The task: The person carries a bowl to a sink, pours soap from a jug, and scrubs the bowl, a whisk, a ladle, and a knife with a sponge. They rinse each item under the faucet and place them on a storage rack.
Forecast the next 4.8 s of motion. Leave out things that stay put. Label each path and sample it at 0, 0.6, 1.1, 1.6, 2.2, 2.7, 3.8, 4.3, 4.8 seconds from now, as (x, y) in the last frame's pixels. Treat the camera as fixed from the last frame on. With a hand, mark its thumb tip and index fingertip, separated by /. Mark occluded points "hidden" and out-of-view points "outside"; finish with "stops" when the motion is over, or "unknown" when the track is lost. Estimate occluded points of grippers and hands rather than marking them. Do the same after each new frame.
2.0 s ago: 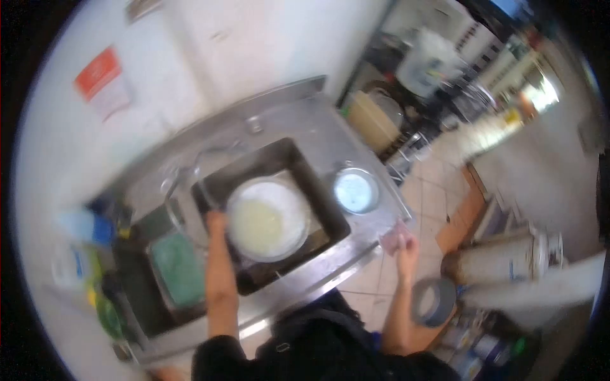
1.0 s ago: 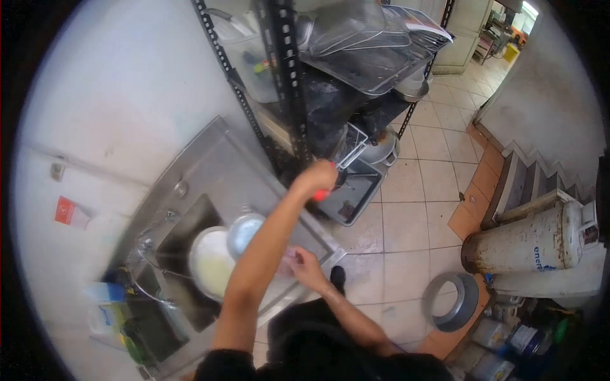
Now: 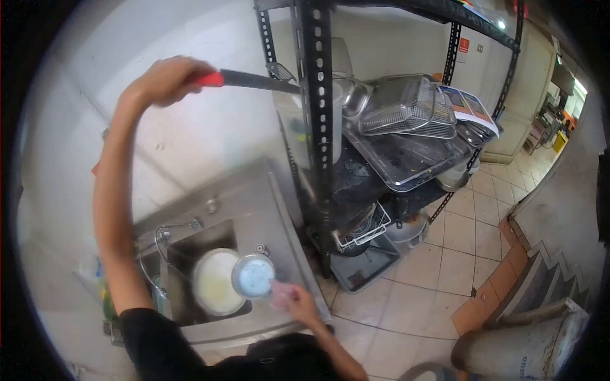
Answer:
red-handled knife: (243, 80) (279, 97) stops
pink scouring sponge: (281, 295) (264, 276) (274, 273) (261, 268) (260, 269) (264, 269) (206, 283) (213, 265) (191, 287)
large metal bowl: (221, 282) (221, 282) (221, 282) (207, 281) (188, 285) (177, 270) stops
red-handled metal tongs: hidden hidden hidden hidden (197, 266) (232, 269) (202, 279) (198, 282) (192, 281)
left hand: (195, 82)/(207, 69) (166, 172)/(163, 163) (204, 294)/(202, 295) (191, 294)/(192, 298) (181, 288)/(179, 286) (233, 280)/(227, 281) (203, 287)/(209, 287) (197, 293)/(204, 293) (195, 291)/(199, 291)
right hand: (282, 293)/(283, 287) (260, 271)/(264, 268) (273, 279)/(272, 267) (257, 272)/(260, 261) (256, 272)/(262, 260) (261, 275)/(264, 264) (209, 281)/(204, 277) (215, 271)/(210, 268) (196, 281)/(191, 278)

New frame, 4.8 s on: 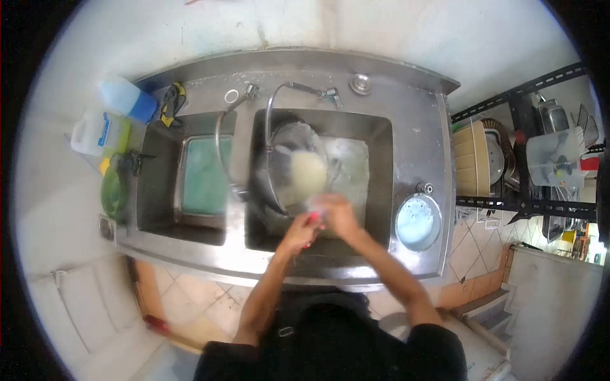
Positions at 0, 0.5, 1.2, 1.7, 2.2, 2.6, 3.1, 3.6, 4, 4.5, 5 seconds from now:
pink scouring sponge: (317, 208) (307, 208) (310, 207) (323, 183) (318, 183) (337, 160) (318, 177) (317, 182) (326, 182) (332, 191) (356, 187)
red-handled metal tongs: (322, 198) (315, 196) (319, 191) (324, 180) (324, 174) (315, 179) (322, 166) (332, 175) (331, 180) (324, 188) (334, 203)
left hand: (323, 216)/(325, 213) (317, 216)/(320, 216) (306, 216)/(303, 206) (303, 206)/(299, 199) (296, 199)/(289, 178) (296, 198)/(291, 193) (304, 192)/(294, 193) (304, 196)/(300, 196) (300, 198)/(297, 198) (319, 217)/(316, 219) (320, 237)/(305, 237)
right hand: (331, 200)/(321, 192) (325, 200)/(318, 193) (327, 204)/(313, 198) (329, 191)/(320, 178) (328, 188)/(316, 174) (344, 169)/(335, 156) (329, 176)/(322, 164) (328, 184)/(324, 174) (339, 177)/(330, 170) (340, 181)/(335, 177) (356, 181)/(351, 172)

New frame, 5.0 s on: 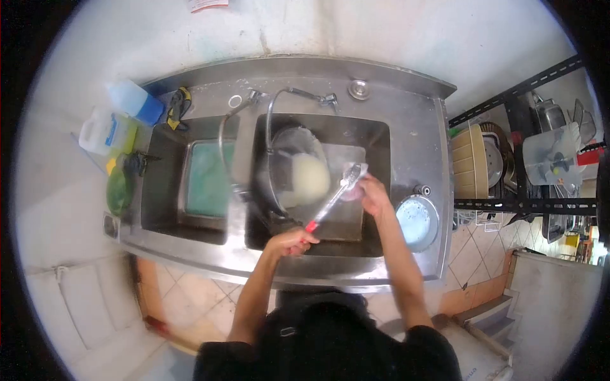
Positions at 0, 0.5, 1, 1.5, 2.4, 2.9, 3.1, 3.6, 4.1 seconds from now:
pink scouring sponge: (353, 189) (336, 208) (365, 195) (362, 198) (352, 208) (356, 200) (335, 230) (357, 197) (351, 199)
red-handled metal tongs: (331, 203) (327, 207) (337, 210) (344, 213) (341, 218) (343, 219) (337, 216) stops
left hand: (318, 236)/(303, 236) (317, 237)/(302, 239) (323, 242)/(308, 242) (326, 248)/(320, 248) (328, 254)/(322, 252) (328, 249)/(323, 252) (325, 248)/(322, 248) (327, 251)/(323, 250) (325, 249)/(317, 251)
right hand: (353, 182)/(348, 174) (339, 206)/(330, 193) (363, 201)/(359, 190) (360, 209)/(355, 200) (355, 210)/(351, 202) (353, 206)/(351, 198) (333, 229)/(331, 226) (355, 198)/(352, 190) (351, 200)/(348, 193)

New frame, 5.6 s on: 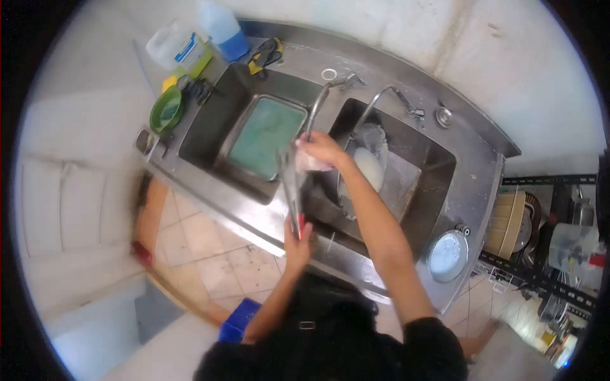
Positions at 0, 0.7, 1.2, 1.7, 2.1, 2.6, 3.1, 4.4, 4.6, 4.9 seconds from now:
pink scouring sponge: (313, 159) (387, 169) (383, 170) (383, 169) (379, 171) (385, 169) (382, 172) stops
red-handled metal tongs: (293, 192) (388, 188) (380, 201) (370, 201) (374, 187) (365, 202) (360, 198) (364, 203) (366, 216) (365, 206)
flexible metal faucet hose: (315, 110) (377, 110) (374, 112) (373, 113) (371, 112) (374, 113) (373, 113) (375, 111) stops
left hand: (307, 222)/(294, 212) (390, 182)/(392, 187) (371, 205)/(377, 215) (365, 219)/(363, 222) (374, 193)/(373, 184) (349, 222)/(354, 199) (349, 209)/(353, 190) (360, 214)/(365, 219) (359, 231)/(359, 231) (383, 184)/(380, 179)
right hand: (301, 139)/(303, 139) (374, 145)/(380, 148) (371, 148)/(376, 148) (371, 147)/(375, 149) (369, 147)/(372, 149) (373, 148)/(375, 147) (371, 149)/(374, 149) (371, 150)/(376, 151) (370, 149)/(376, 150) (374, 157)/(375, 150)

